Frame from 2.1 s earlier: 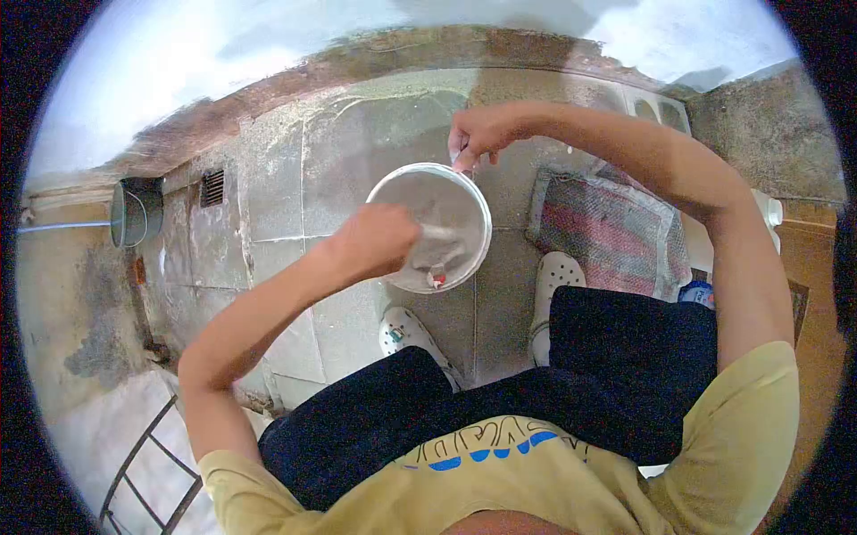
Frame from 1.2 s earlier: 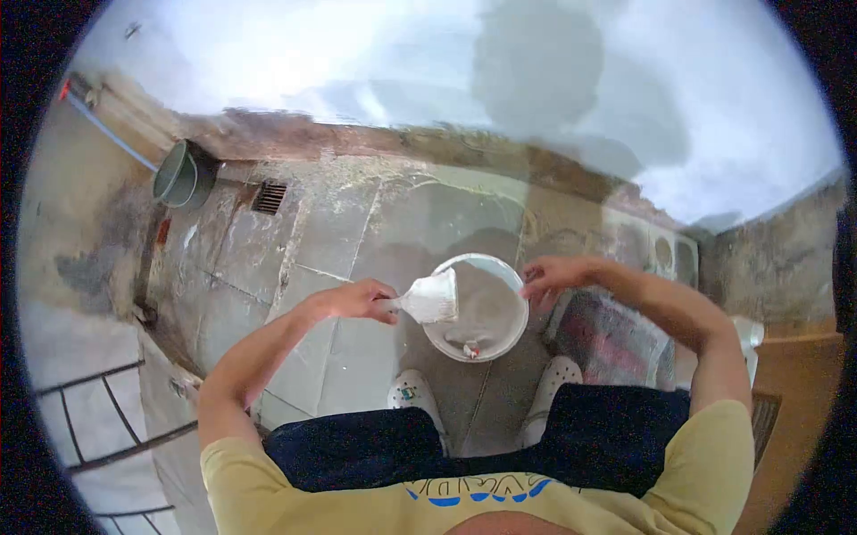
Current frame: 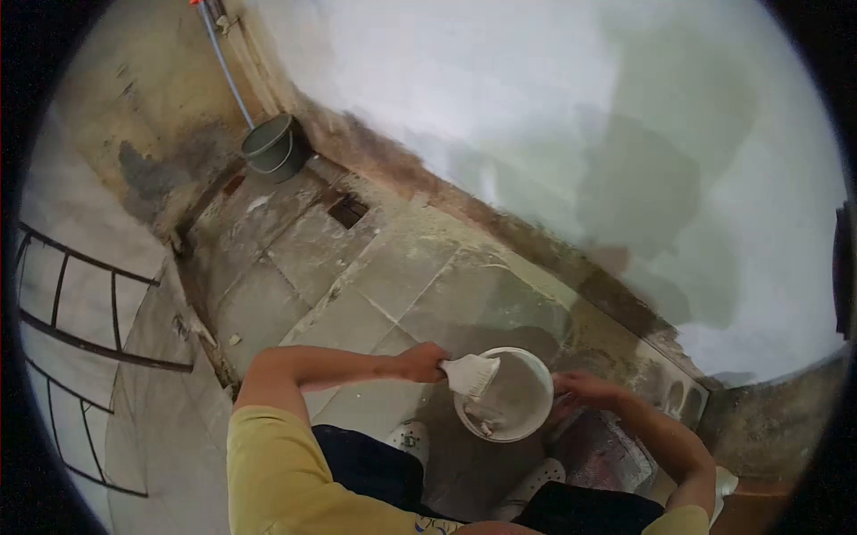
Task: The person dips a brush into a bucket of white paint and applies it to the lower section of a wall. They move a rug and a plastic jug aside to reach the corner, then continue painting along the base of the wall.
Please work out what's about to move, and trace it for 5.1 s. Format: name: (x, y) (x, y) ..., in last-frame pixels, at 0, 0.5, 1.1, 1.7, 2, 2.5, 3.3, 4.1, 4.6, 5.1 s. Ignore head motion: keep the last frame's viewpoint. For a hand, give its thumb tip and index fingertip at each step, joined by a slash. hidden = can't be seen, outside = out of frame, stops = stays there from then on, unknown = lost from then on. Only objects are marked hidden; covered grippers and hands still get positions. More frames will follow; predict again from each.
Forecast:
wide paint brush: (467, 373) (470, 370) (467, 396) (481, 380) (483, 348) (476, 271) (327, 236) hidden hidden hidden
white paint bucket: (505, 395) (505, 395) (505, 395) (505, 395) (508, 400) (507, 392) (435, 328) hidden hidden (206, 51)
left hand: (443, 369)/(448, 361) (445, 377)/(446, 372) (440, 400)/(446, 394) (449, 382)/(453, 375) (463, 370)/(459, 367) (473, 326)/(482, 338) (340, 282)/(339, 295) unknown
right hand: (555, 376)/(544, 381) (546, 357)/(535, 360) (523, 345)/(515, 346) (548, 371)/(541, 370) (547, 381)/(547, 377) (550, 378)/(544, 375) (479, 306)/(473, 310) unknown

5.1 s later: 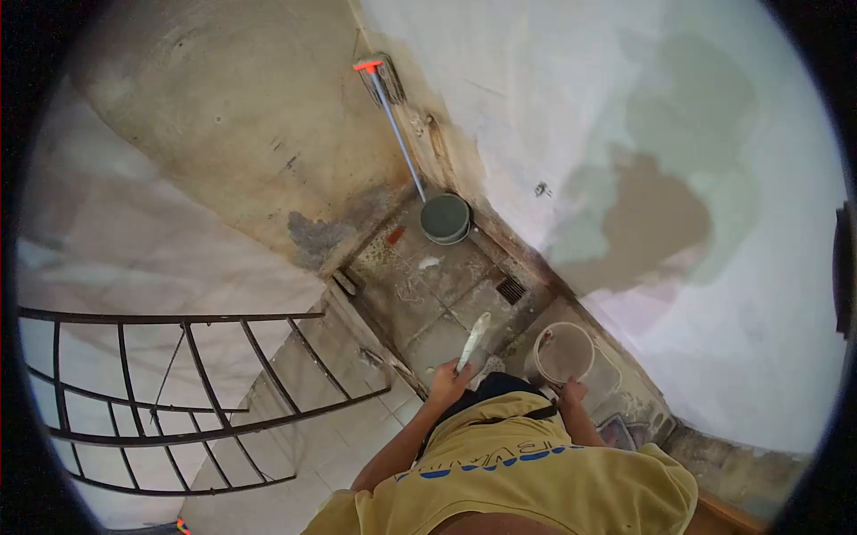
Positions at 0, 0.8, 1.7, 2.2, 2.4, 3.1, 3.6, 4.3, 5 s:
wide paint brush: (474, 341) (411, 167) (464, 152) (474, 160) (475, 162) (463, 136) (471, 147) (467, 124) (471, 159)
white paint bucket: (564, 353) (542, 332) (554, 335) (514, 328) (502, 330) (480, 319) (476, 329) (471, 320) (478, 345)
left hand: (470, 361)/(465, 368) (412, 180)/(411, 191) (456, 161)/(453, 170) (466, 164)/(462, 174) (466, 166)/(463, 175) (455, 143)/(451, 153) (463, 153)/(460, 163) (456, 135)/(452, 147) (464, 163)/(459, 174)
right hand: (572, 372)/(570, 377) (532, 366)/(538, 367) (547, 363)/(545, 366) (518, 358)/(516, 361) (508, 354)/(506, 357) (484, 347)/(482, 348) (463, 350)/(461, 350) (460, 339)/(458, 337) (461, 365)/(455, 369)

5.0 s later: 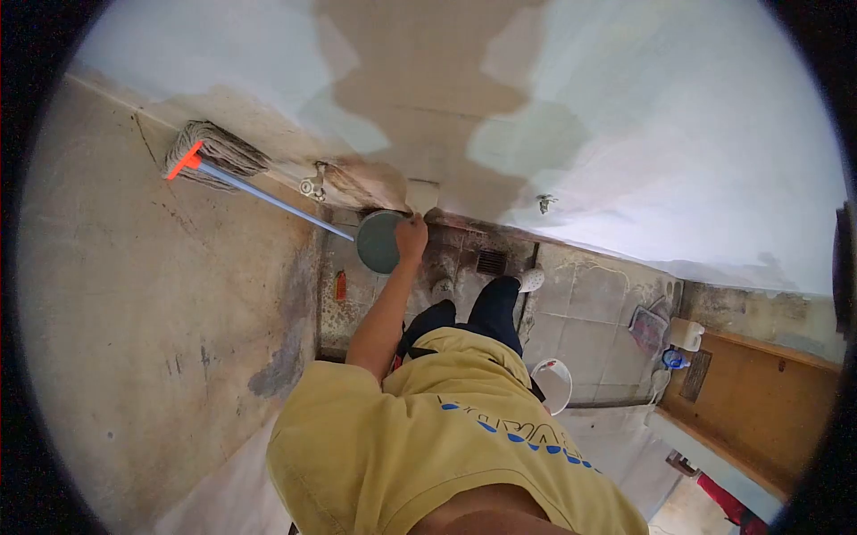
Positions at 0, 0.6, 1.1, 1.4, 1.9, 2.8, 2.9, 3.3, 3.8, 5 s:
wide paint brush: (422, 199) (412, 173) (421, 208) (421, 192) (438, 226) (648, 346) (649, 355) (625, 375) (632, 395) (645, 382)
white paint bucket: (550, 385) (545, 389) (565, 407) (564, 402) (558, 390) (623, 358) (624, 355) (601, 346) (615, 360) (633, 373)
left hand: (418, 212)/(419, 228) (407, 198)/(414, 213) (421, 216)/(419, 228) (423, 217)/(421, 232) (449, 249)/(441, 257) (626, 364)/(623, 355) (622, 375)/(621, 364) (608, 384)/(598, 379) (631, 376)/(624, 380) (642, 364)/(636, 367)
right hand: (538, 401)/(536, 408) (521, 410)/(525, 416) (567, 413)/(555, 421) (568, 415)/(560, 414) (550, 406)/(545, 406) (625, 384)/(621, 379) (627, 378)/(622, 374) (614, 367)/(612, 360) (625, 383)/(623, 375) (635, 400)/(632, 393)

